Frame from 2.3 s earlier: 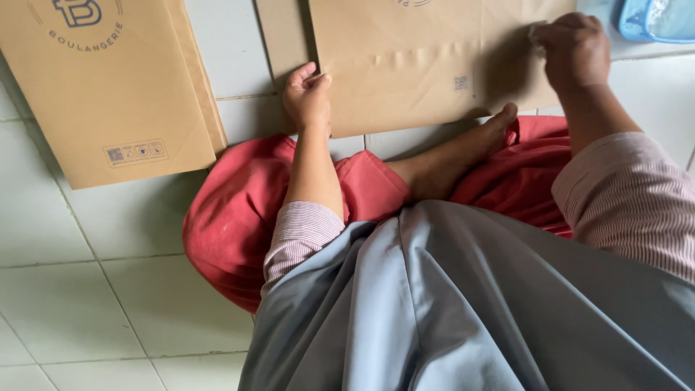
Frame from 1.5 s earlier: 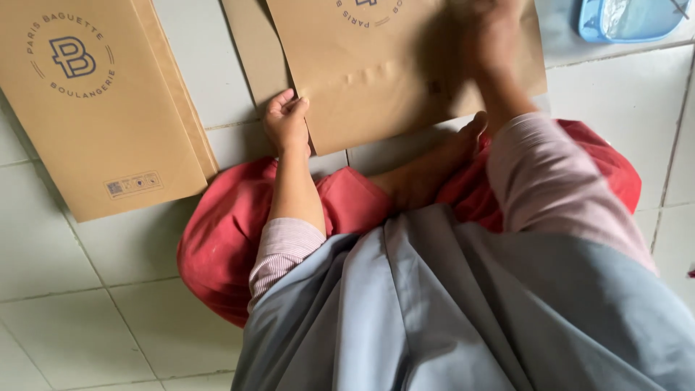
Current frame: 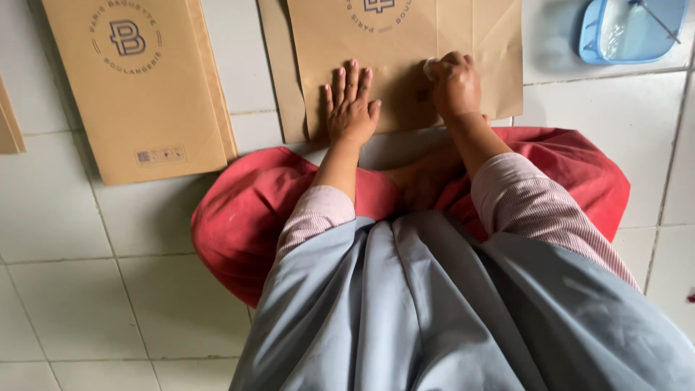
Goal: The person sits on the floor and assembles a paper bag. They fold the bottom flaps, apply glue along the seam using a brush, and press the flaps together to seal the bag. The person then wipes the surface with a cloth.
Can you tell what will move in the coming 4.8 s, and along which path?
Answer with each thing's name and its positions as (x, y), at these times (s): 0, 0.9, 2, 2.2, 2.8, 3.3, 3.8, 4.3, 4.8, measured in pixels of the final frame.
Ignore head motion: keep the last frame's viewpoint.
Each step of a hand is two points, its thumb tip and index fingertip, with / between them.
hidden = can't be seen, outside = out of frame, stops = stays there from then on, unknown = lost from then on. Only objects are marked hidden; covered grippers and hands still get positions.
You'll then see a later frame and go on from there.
brown printed paper bag: (407, 54) (412, 54) (407, 64) (404, 55) (407, 36) (408, 43) (412, 50) (402, 30) (398, 21)
crumpled white cloth: (430, 68) (340, 81) (547, 85) (537, 110) (545, 84) stops
left hand: (378, 101)/(368, 66) (400, 151)/(375, 109) (390, 141)/(377, 109) (384, 136)/(375, 110) (383, 118)/(388, 98) (411, 114)/(420, 91) (397, 159)/(402, 148) (352, 78)/(350, 46) (289, 32)/(261, 19)
right hand: (432, 67)/(425, 72) (348, 83)/(338, 86) (545, 76)/(564, 74) (554, 96)/(570, 84) (511, 105)/(535, 80) (456, 70)/(472, 30) (347, 107)/(335, 72) (351, 143)/(346, 112) outside

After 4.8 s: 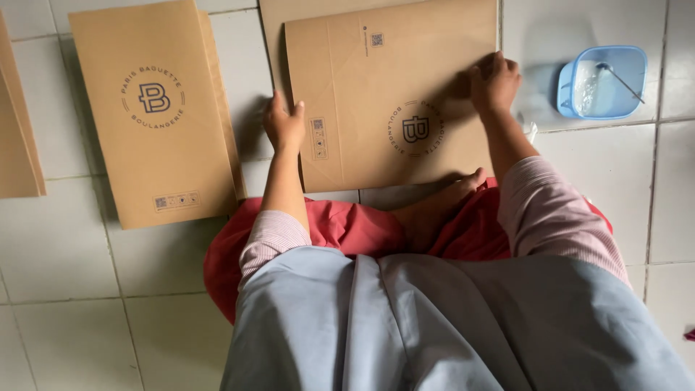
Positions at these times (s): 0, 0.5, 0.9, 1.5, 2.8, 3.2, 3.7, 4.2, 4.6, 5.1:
brown printed paper bag: (395, 92) (397, 94) (401, 89) (412, 90) (410, 92) (401, 101) (408, 99) (409, 99) (412, 111) (413, 117)
left hand: (299, 100)/(274, 89) (303, 88)/(281, 78) (306, 87)/(287, 76) (305, 87)/(283, 64) (302, 102)/(295, 70) (291, 109)/(289, 84) (419, 121)/(426, 49) (424, 117)/(439, 68) (422, 121)/(437, 76) (412, 115)/(427, 84)
right hand: (477, 67)/(490, 59) (489, 61)/(502, 53) (496, 64)/(502, 69) (513, 69)/(523, 60) (509, 87)/(515, 53) (496, 93)/(501, 64) (493, 102)/(496, 78) (489, 106)/(502, 69) (457, 109)/(460, 96) (451, 115)/(450, 108)

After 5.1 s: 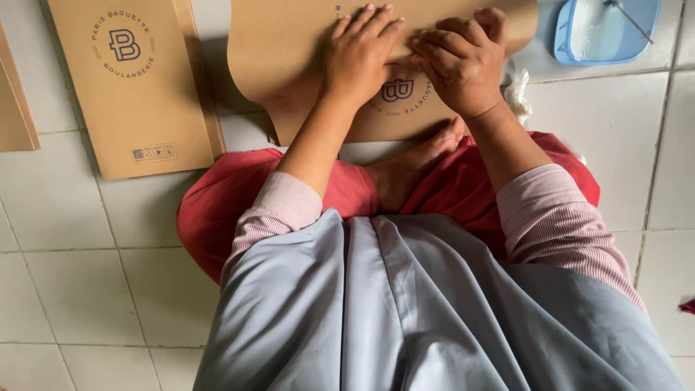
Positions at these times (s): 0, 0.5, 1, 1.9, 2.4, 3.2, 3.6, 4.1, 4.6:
brown printed paper bag: (380, 56) (379, 63) (376, 69) (372, 62) (376, 61) (368, 74) (364, 70) (363, 70) (368, 67)
left hand: (386, 59)/(400, 21) (343, 83)/(326, 51) (331, 84)/(316, 58) (292, 86)/(276, 69) (308, 82)/(300, 64) (318, 72)/(322, 72) (309, 66)/(311, 63) (316, 70)/(319, 71) (321, 64)/(322, 65)
right hand: (413, 48)/(414, 40) (383, 64)/(384, 47) (367, 65)/(369, 63) (342, 70)/(346, 69) (340, 69)/(345, 72) (439, 48)/(455, 53) (508, 16)/(506, 16) (441, 41)/(457, 49) (376, 75)/(376, 31)

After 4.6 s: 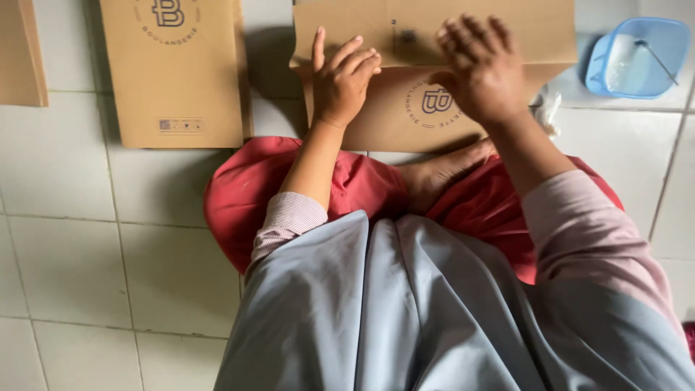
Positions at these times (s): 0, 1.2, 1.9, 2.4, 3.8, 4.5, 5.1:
brown printed paper bag: (424, 67) outside (422, 58) (422, 47) (420, 37) (426, 27) (425, 33)
left hand: (378, 59)/(378, 59) (306, 0)/(305, 3) (384, 116)/(397, 83) (402, 113)/(406, 76) (398, 111)/(401, 76) outside outside
right hand: (429, 77)/(439, 34) outside (441, 122)/(433, 112) (420, 107)/(425, 75) outside outside outside

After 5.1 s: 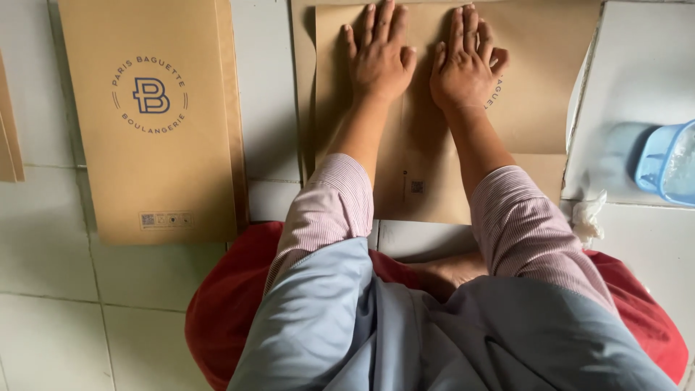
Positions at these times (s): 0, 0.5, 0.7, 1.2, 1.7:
right hand: (442, 45)/(459, 10) (435, 32)/outside (448, 22)/outside outside (403, 40)/(416, 1)

